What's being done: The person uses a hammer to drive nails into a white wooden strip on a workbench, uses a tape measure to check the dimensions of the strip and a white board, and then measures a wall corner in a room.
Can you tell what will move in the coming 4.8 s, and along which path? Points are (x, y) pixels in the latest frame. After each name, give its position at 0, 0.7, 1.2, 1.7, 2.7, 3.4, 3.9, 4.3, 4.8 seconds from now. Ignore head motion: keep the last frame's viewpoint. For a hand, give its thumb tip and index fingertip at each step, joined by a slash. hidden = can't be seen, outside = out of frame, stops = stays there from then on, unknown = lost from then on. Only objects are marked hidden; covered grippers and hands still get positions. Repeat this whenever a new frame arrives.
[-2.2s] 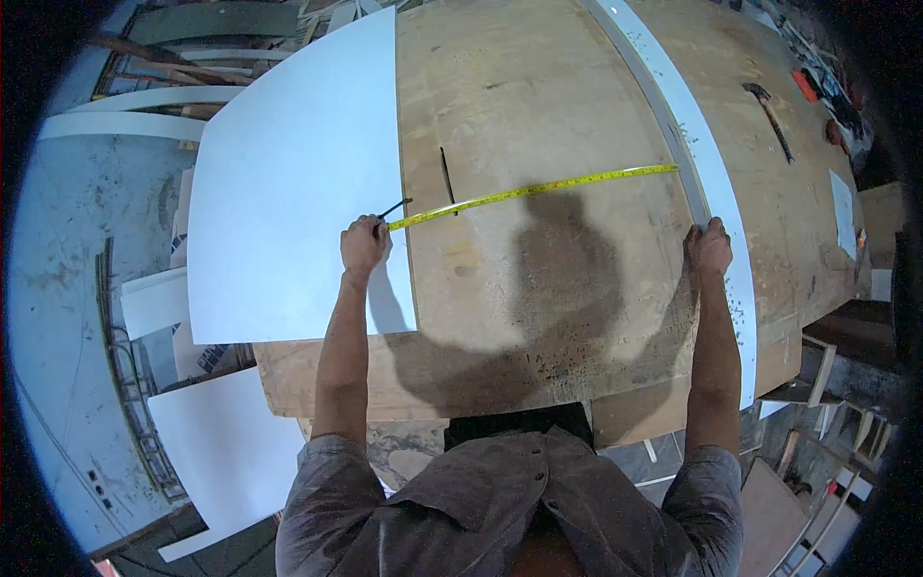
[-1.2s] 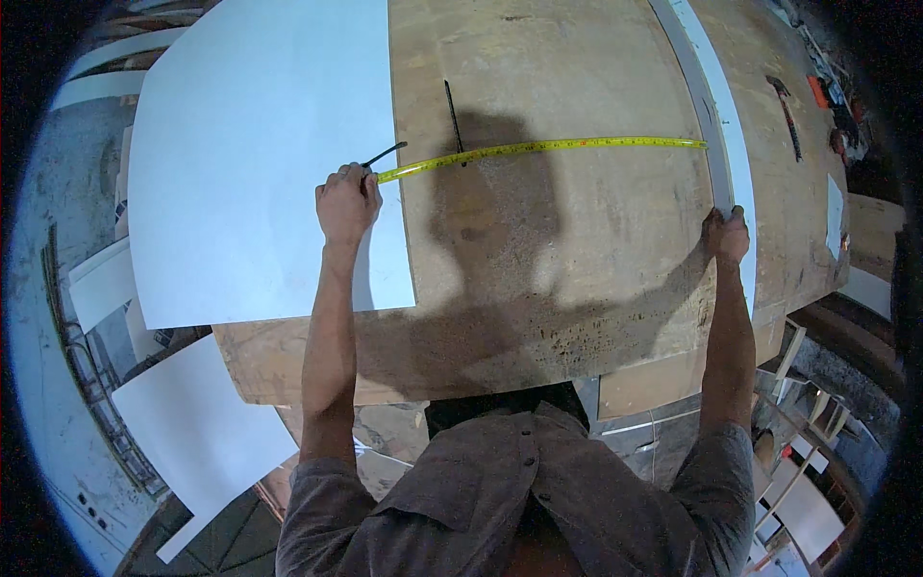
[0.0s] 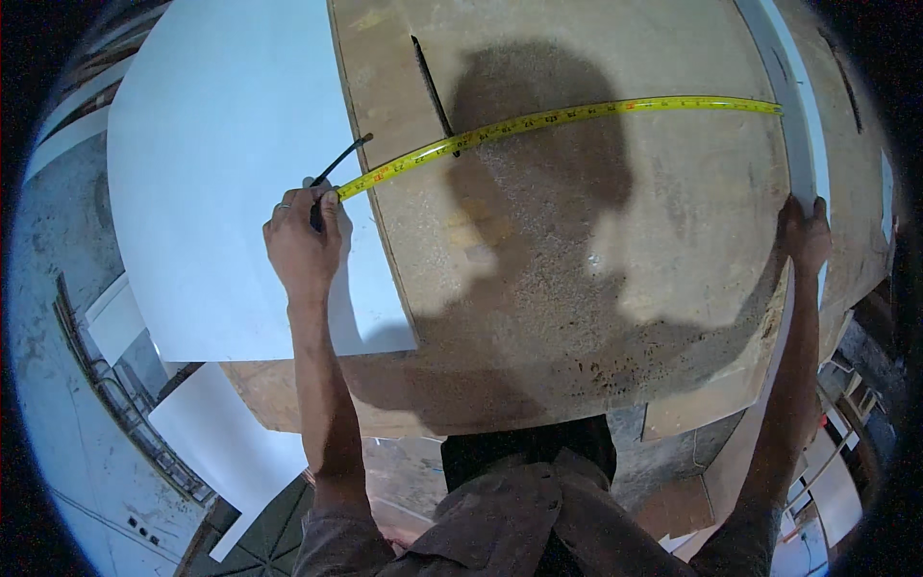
blue and yellow tape measure: (322, 201) (305, 209) (347, 317) (434, 322) (447, 366) stops
long white wooden strip with raised edge: (798, 108) (788, 122) (808, 169) (819, 222) stops
left hand: (331, 193)/(323, 191) (316, 200)/(311, 200) (364, 318)/(332, 299) (490, 334)/(459, 299) (618, 415)/(608, 399) (558, 479)/(549, 476) (634, 493)/(635, 491) outside outside
right hand: (796, 201)/(816, 203) (786, 203)/(792, 204) (775, 190)/(788, 180) unknown

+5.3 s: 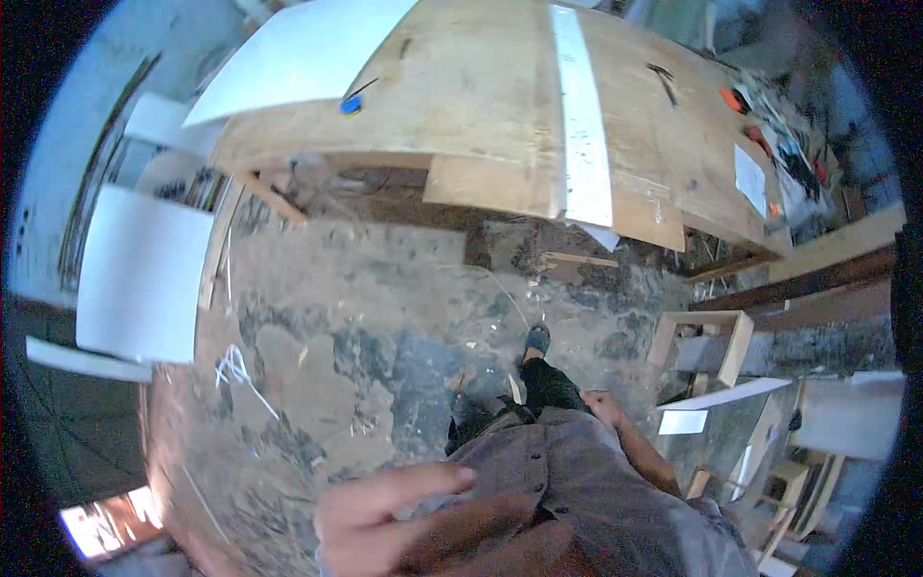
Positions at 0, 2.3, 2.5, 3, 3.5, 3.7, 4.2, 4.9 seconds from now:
red-handled claw hammer: (665, 81) (672, 83) (672, 90) (651, 152) (643, 152) (619, 165) (617, 164) (608, 159)
left hand: (543, 562)/(558, 542) (590, 115)/(571, 96) stops
right hand: (586, 395)/(586, 401) (682, 111)/(693, 110) (674, 115)/(682, 118) (648, 189)/(641, 196) (638, 191)/(638, 190) (623, 209)/(625, 205) (614, 203)/(617, 199) (613, 202)/(615, 196)

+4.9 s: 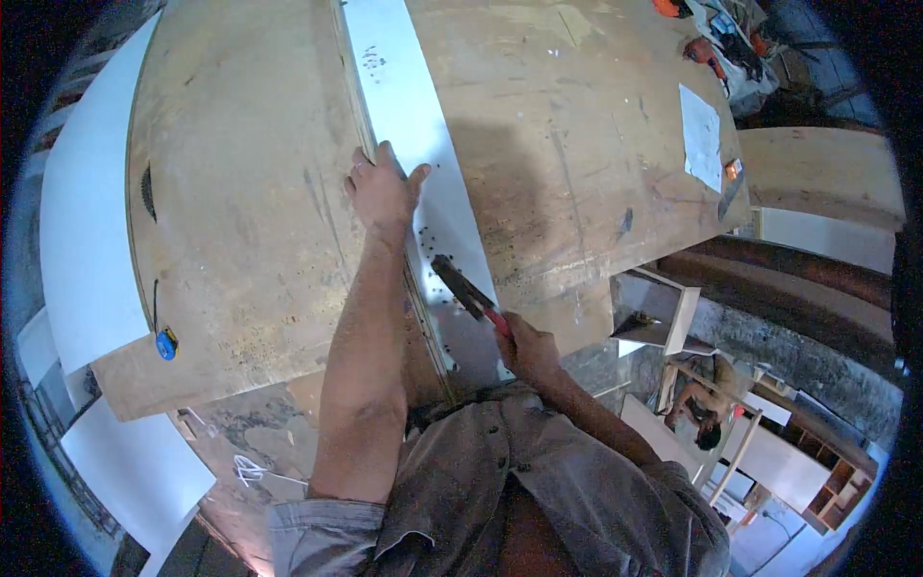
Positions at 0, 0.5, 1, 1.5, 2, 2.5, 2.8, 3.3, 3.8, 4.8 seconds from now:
red-handled claw hammer: (482, 304) (480, 293) (416, 57) (408, 54) outside outside outside outside outside outside
left hand: (424, 172)/(384, 147) (426, 169)/(384, 146) (428, 174)/(387, 148) (427, 175)/(385, 151) (424, 173)/(377, 145) (427, 182)/(380, 154) (432, 179)/(386, 150) (379, 77)/(361, 45) (375, 23)/(367, 7) (356, 21)/outside
right hand: (503, 337)/(505, 321) (495, 318)/(501, 304) (438, 93)/(450, 90) (425, 89)/(439, 85) outside outside outside outside/(394, 2) outside (408, 40)/(420, 39)

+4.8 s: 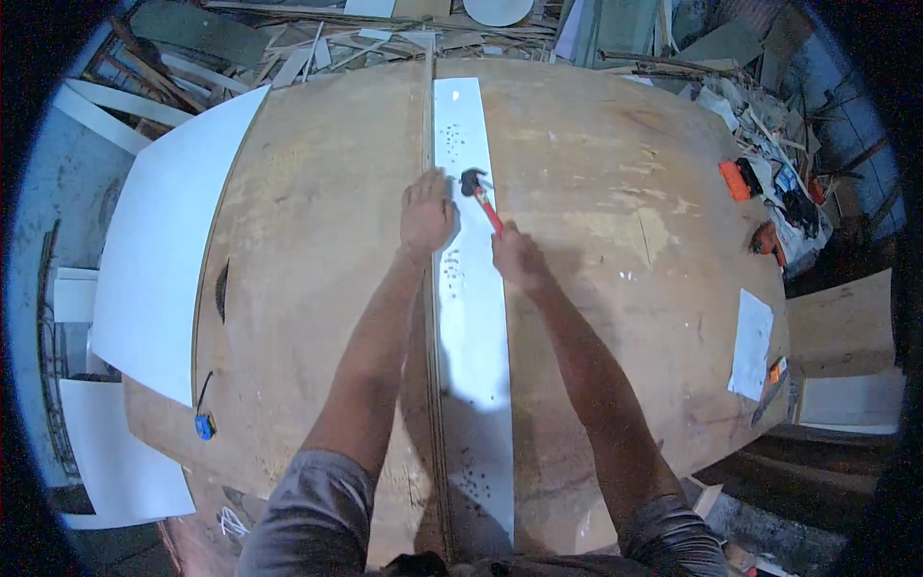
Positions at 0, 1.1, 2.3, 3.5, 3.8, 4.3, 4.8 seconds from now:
red-handled claw hammer: (489, 211) (511, 426) (535, 511) (603, 492) stops
left hand: (442, 205)/(433, 174) (461, 527)/(436, 500) (463, 534)/(439, 508) unknown
right hand: (488, 241)/(500, 240) (517, 428)/(530, 419) (545, 501)/(547, 497) (458, 504)/(461, 492) (462, 503)/(464, 495) (475, 514)/(484, 505) (405, 527)/(419, 525)

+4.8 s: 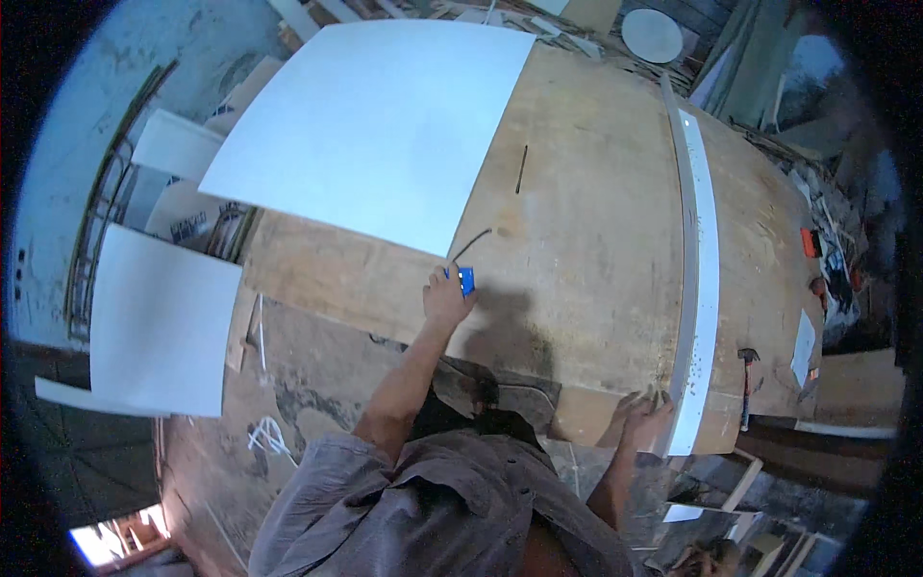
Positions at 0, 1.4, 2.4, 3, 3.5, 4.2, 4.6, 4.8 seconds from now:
blue and yellow tape measure: (463, 281) (378, 306) (408, 331) (409, 301) (405, 307) (376, 262) (456, 199) (476, 190)
left hand: (476, 293)/(450, 267) (387, 307)/(397, 299) (414, 351)/(435, 318) (413, 326)/(427, 289) (410, 321)/(417, 299) (388, 268)/(395, 267) (456, 204)/(451, 204) (480, 198)/(475, 195)
right hand: (648, 394)/(660, 390) (398, 318)/(399, 323) (409, 336)/(412, 320) (419, 320)/(434, 298) (423, 318)/(423, 313) (600, 319)/(608, 311) (657, 264)/(670, 265) (621, 239)/(640, 234)

